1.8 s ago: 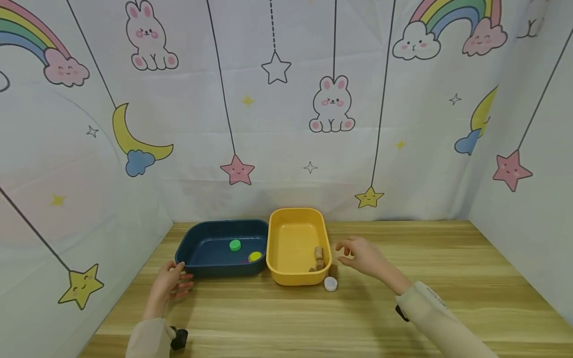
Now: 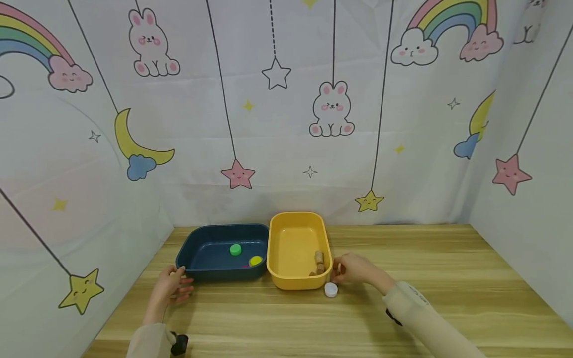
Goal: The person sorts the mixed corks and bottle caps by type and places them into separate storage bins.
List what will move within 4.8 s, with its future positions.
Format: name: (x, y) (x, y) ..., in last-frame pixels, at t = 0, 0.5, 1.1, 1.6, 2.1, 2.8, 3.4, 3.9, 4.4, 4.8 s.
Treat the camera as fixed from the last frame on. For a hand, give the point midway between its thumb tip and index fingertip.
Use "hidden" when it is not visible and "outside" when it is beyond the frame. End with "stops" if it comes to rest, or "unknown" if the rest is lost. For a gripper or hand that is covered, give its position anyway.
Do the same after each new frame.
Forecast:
brown cork: (334, 275) (337, 279) (347, 268) (342, 257) (331, 246) (312, 236) (300, 240) (302, 264) stops
right hand: (329, 274) (333, 274) (341, 265) (337, 254) (327, 243) (309, 233) (297, 237) (301, 237) (314, 241) (329, 254)

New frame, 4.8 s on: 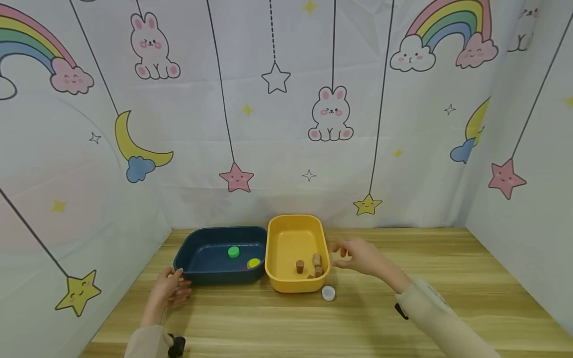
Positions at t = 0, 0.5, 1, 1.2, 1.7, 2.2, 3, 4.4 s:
white bottle cap: (329, 293) (329, 293) (329, 293) (329, 293) (330, 293) (334, 286) (333, 249) (274, 233)
right hand: (327, 257) (329, 274) (327, 284) (326, 288) (325, 292) (329, 285) (328, 251) (270, 234)

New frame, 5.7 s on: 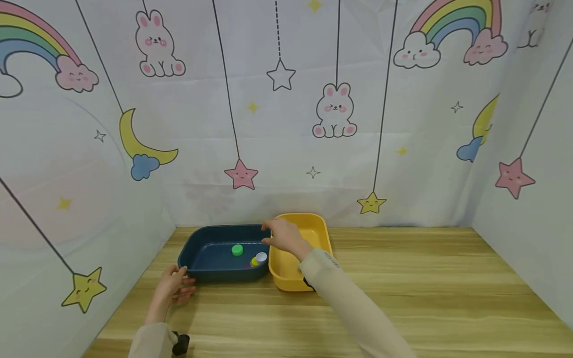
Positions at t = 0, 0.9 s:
right hand: (257, 235) (277, 244)

